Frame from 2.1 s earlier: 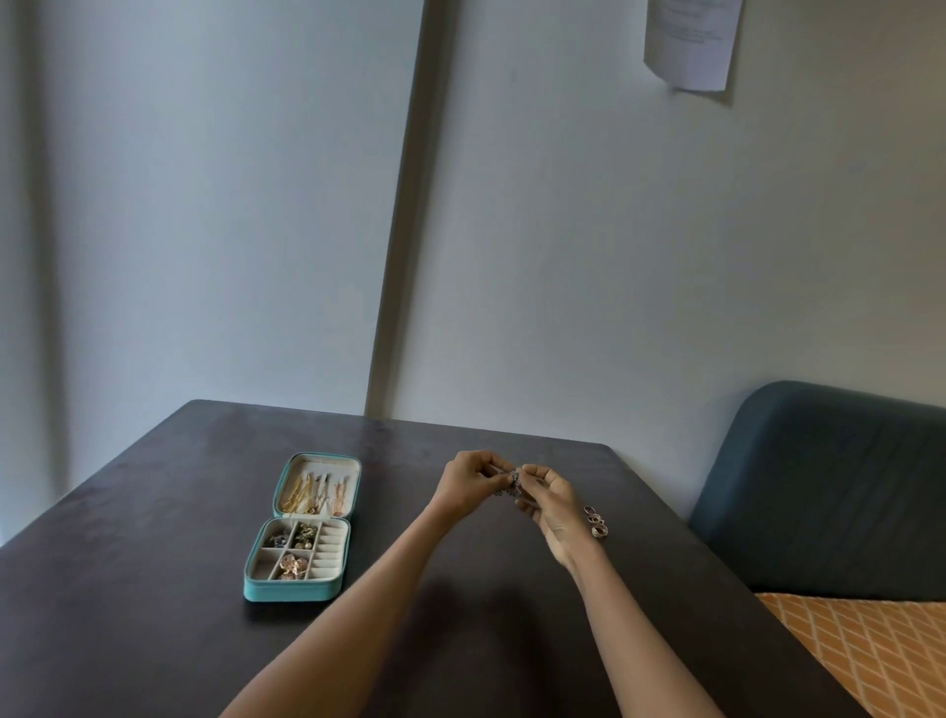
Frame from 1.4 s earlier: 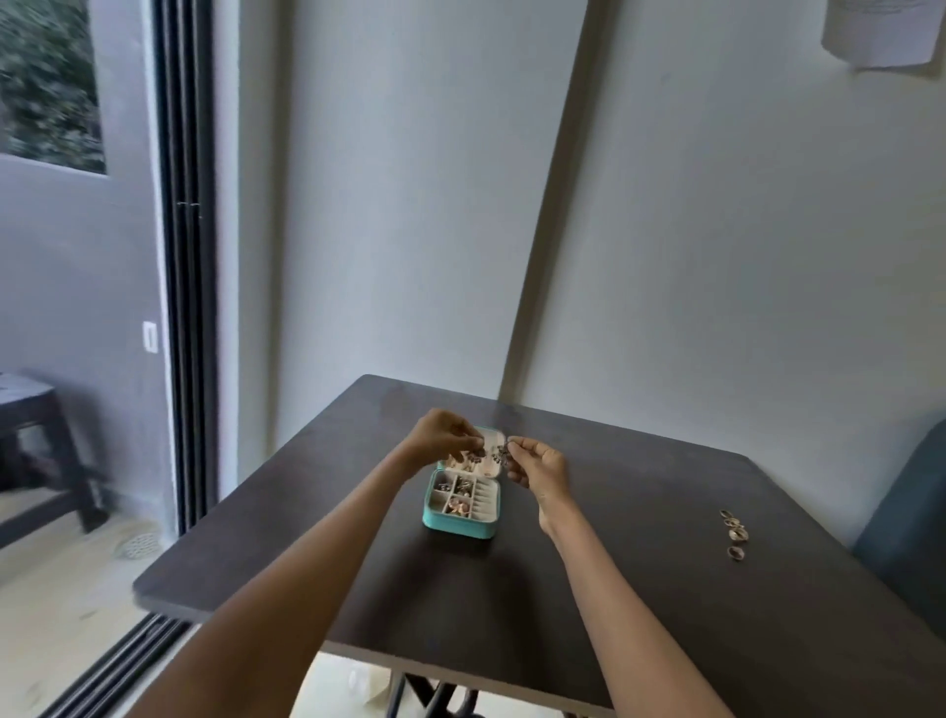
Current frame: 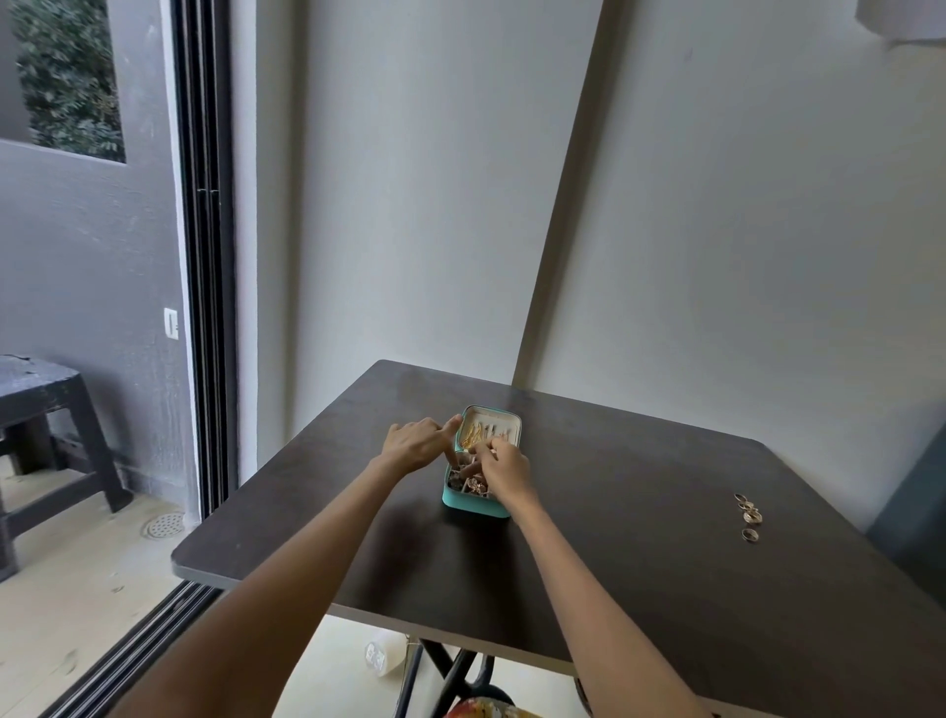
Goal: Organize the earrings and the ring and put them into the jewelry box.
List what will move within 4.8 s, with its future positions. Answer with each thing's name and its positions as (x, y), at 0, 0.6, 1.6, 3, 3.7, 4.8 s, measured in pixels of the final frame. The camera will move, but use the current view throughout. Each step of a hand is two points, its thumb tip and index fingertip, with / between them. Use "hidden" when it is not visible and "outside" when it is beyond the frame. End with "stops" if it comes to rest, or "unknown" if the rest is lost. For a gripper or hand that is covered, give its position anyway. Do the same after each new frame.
gold band ring: (751, 536) (751, 536) (739, 537) (712, 513) (515, 456) (504, 463)
left hand: (461, 415)/(453, 462) (473, 419)/(461, 462) (731, 528)/(730, 510) (719, 520)/(717, 507) (508, 457)/(511, 450) (499, 453)/(508, 452)
right hand: (479, 444)/(470, 458) (485, 445)/(474, 462) (752, 530)/(759, 534) (723, 520)/(723, 509) (514, 460)/(514, 457) (512, 465)/(511, 458)

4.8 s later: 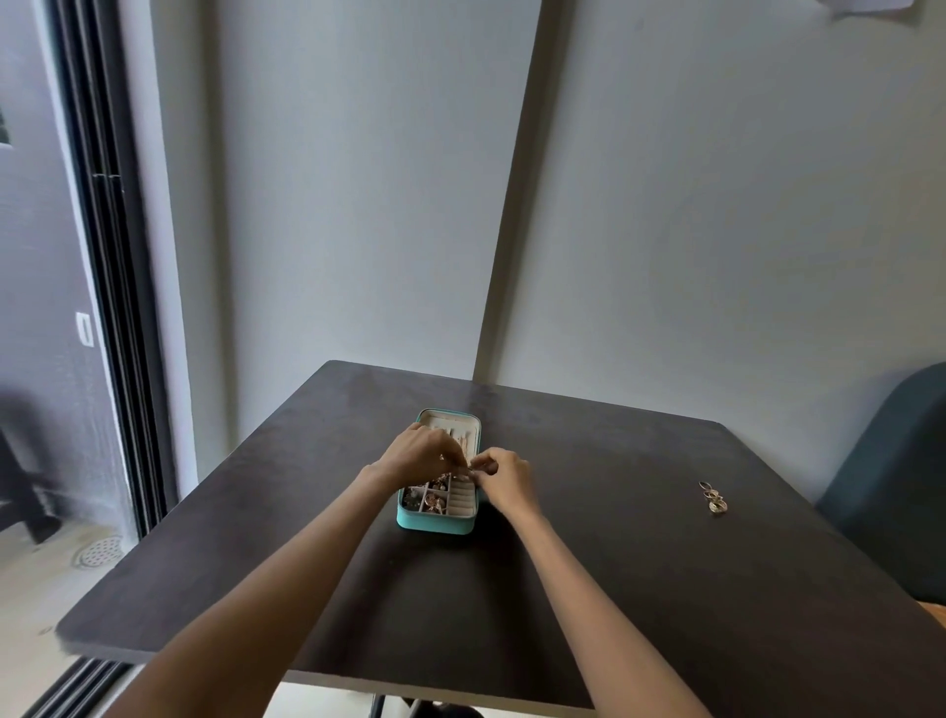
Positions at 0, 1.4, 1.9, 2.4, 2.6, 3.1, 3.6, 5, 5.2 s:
wide gold ring: (718, 508) (718, 508) (696, 500) (615, 480) (556, 465) (461, 470) (461, 479) stops
left hand: (457, 462)/(467, 459) (691, 511)/(687, 498) (675, 505)/(682, 488) (616, 481)/(612, 483) (557, 466)/(553, 466) (456, 470)/(461, 440) (455, 471)/(460, 437) (631, 485)/(629, 473) (690, 505)/(689, 493)
right hand: (472, 473)/(471, 465) (717, 512)/(720, 506) (700, 499)/(692, 507) (621, 479)/(616, 469) (559, 470)/(557, 458) (466, 477)/(464, 464) (460, 488)/(453, 476) (635, 490)/(636, 491) (716, 508)/(719, 508)

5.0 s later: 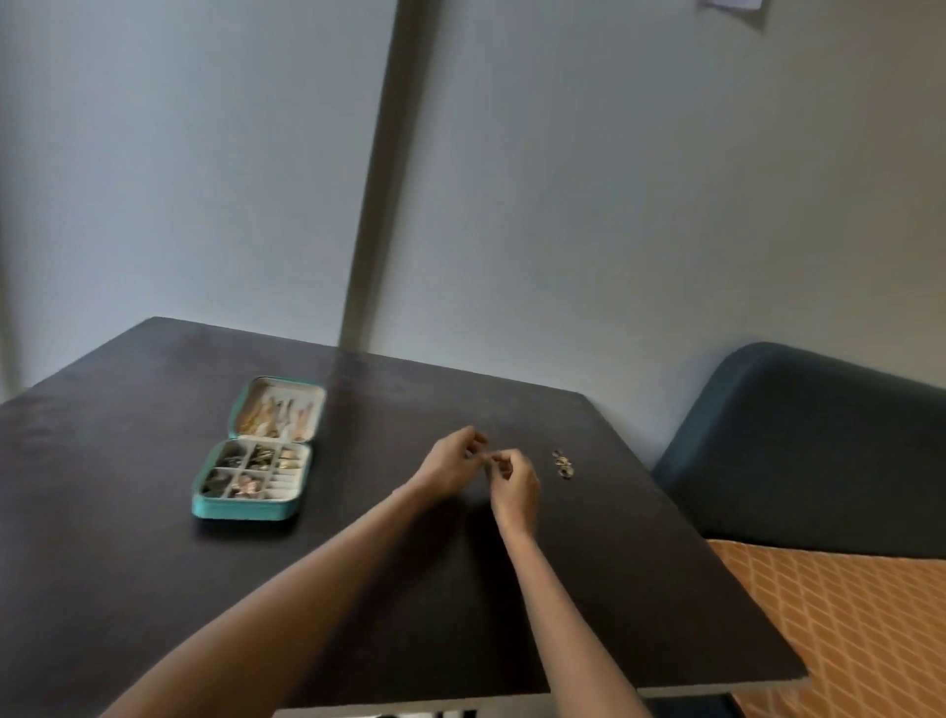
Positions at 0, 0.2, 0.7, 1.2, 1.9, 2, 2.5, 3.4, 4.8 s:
gold ring: (566, 472) (566, 472) (563, 468) (548, 472) (450, 444) (412, 447) (290, 441) (287, 455) (294, 460)
left hand: (483, 457)/(484, 444) (539, 474)/(541, 462) (541, 463)/(551, 453) (546, 479)/(545, 472) (444, 460)/(444, 454) (407, 462)/(409, 452) (280, 449)/(290, 426) (290, 455)/(294, 405) (263, 441)/(296, 442)
right hand: (488, 461)/(490, 462) (563, 475)/(566, 475) (561, 469)/(570, 468) (550, 472)/(554, 465) (451, 453)/(447, 442) (417, 452)/(413, 443) (297, 452)/(296, 439) (301, 473)/(287, 460) (323, 468)/(301, 457)

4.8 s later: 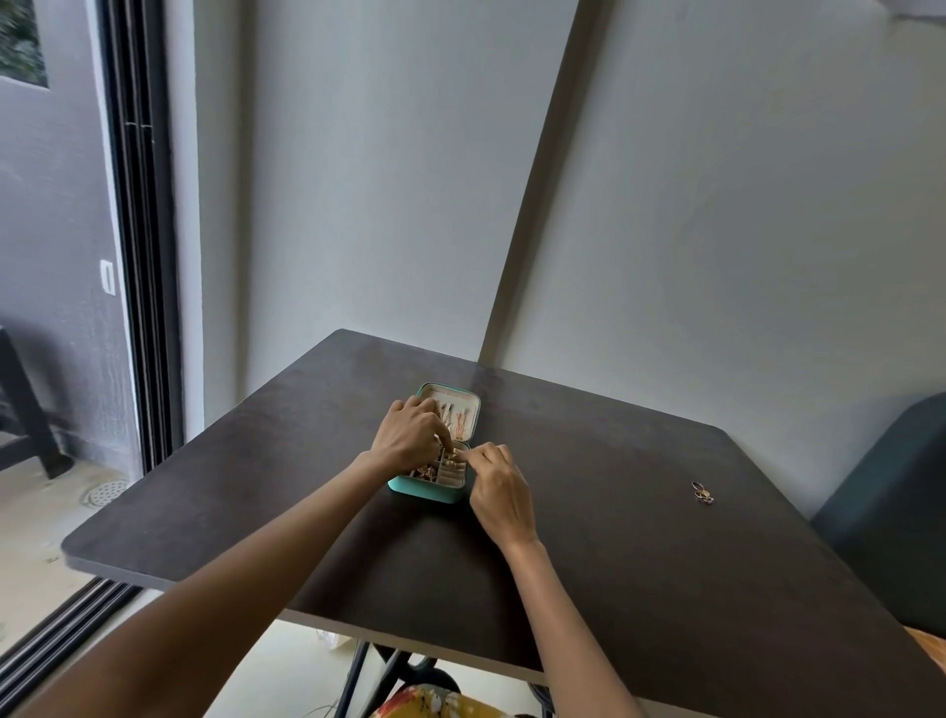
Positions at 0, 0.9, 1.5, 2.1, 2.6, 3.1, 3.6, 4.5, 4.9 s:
gold ring: (702, 494) (702, 494) (702, 494) (700, 491) (686, 483) (615, 454) (486, 427) (454, 457) (450, 462)
left hand: (434, 435)/(457, 440) (431, 436)/(454, 441) (614, 477)/(615, 463) (684, 489)/(691, 479) (686, 487)/(685, 483) (612, 451)/(610, 450) (489, 432)/(487, 431) (450, 464)/(462, 435) (452, 458)/(463, 428)
right hand: (482, 464)/(462, 453) (479, 467)/(464, 460) (639, 486)/(631, 475) (702, 487)/(705, 489) (691, 491)/(692, 477) (608, 462)/(611, 449) (486, 436)/(487, 426) (461, 466)/(459, 451) (460, 467)/(452, 455)

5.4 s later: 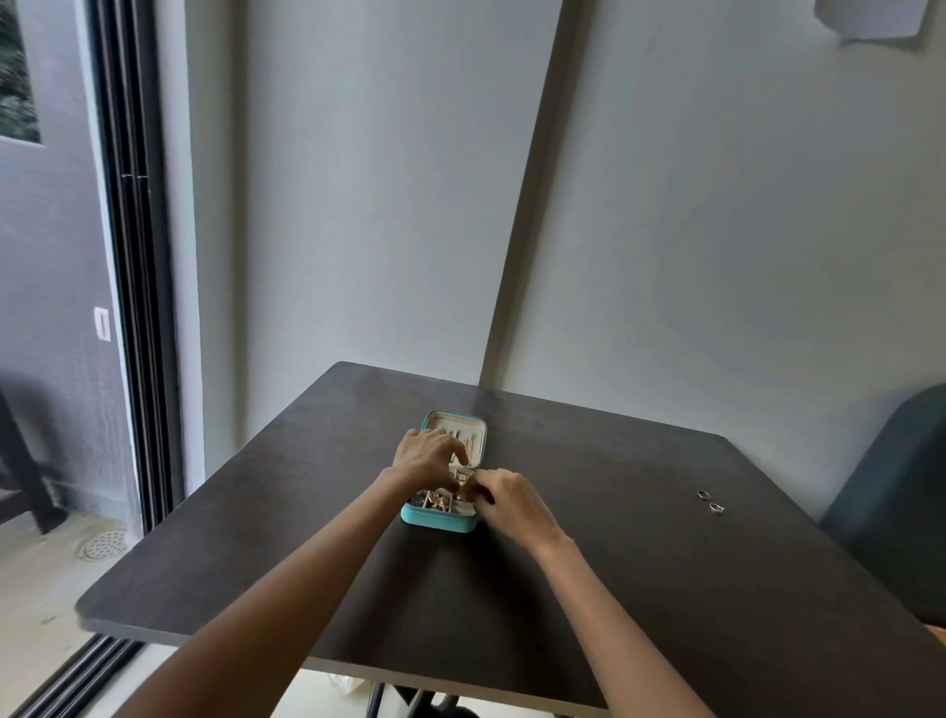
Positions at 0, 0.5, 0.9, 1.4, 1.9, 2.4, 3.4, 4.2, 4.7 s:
thin silver ring: (715, 508) (715, 508) (715, 508) (715, 508) (715, 511) (680, 499) (463, 487) (464, 492) (464, 497)
left hand: (461, 484)/(466, 453) (465, 482)/(468, 459) (555, 475)/(560, 475) (696, 520)/(695, 507) (692, 507)/(700, 498) (681, 499)/(676, 502) (460, 491)/(476, 464) (461, 494)/(475, 452) (466, 492)/(475, 438)
right hand: (481, 492)/(471, 489) (493, 486)/(470, 488) (575, 486)/(561, 479) (735, 527)/(726, 514) (716, 509)/(717, 514) (684, 500)/(675, 497) (463, 497)/(462, 486) stops

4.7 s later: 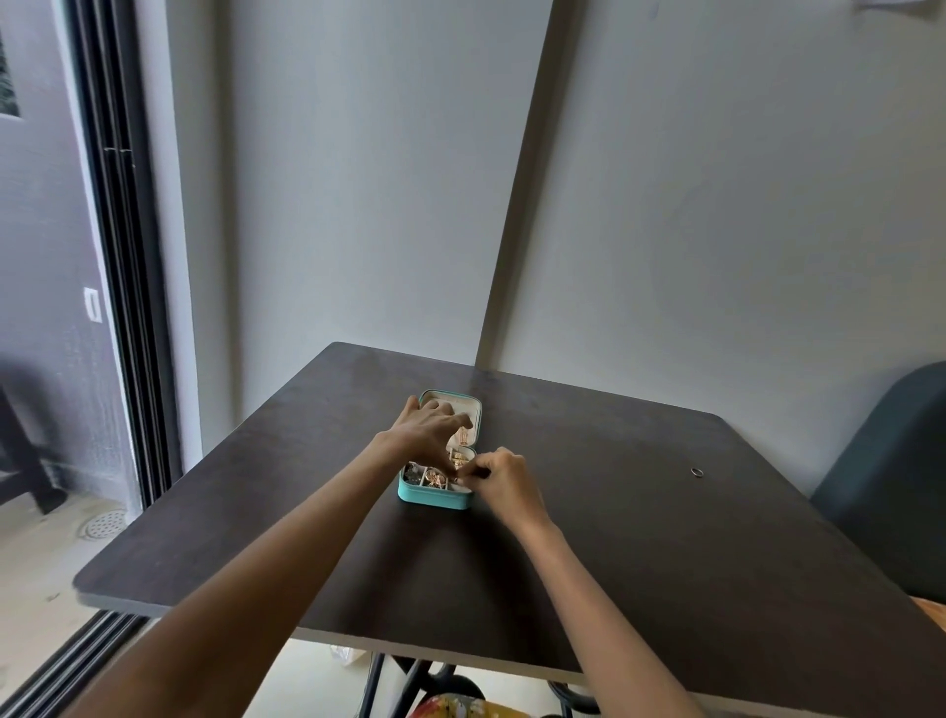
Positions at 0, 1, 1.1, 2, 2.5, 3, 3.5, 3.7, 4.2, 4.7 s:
small silver ring: (698, 472) (698, 472) (698, 472) (695, 475) (694, 476) (647, 459) (510, 446) (474, 454) (461, 476) (458, 482)
left hand: (462, 470)/(470, 417) (458, 461)/(463, 421) (457, 462)/(461, 421) (652, 467)/(655, 461) (665, 463)/(670, 451) (643, 454)/(638, 456) (504, 455)/(509, 445) (462, 466)/(472, 443) (457, 479)/(473, 429) (461, 474)/(476, 418)
right hand: (460, 478)/(459, 469) (485, 475)/(470, 478) (484, 475)/(469, 480) (680, 472)/(673, 465) (701, 471)/(701, 472) (651, 459)/(644, 459) (514, 451)/(511, 448) (473, 462)/(474, 455) (463, 482)/(463, 474) (458, 483)/(461, 476)

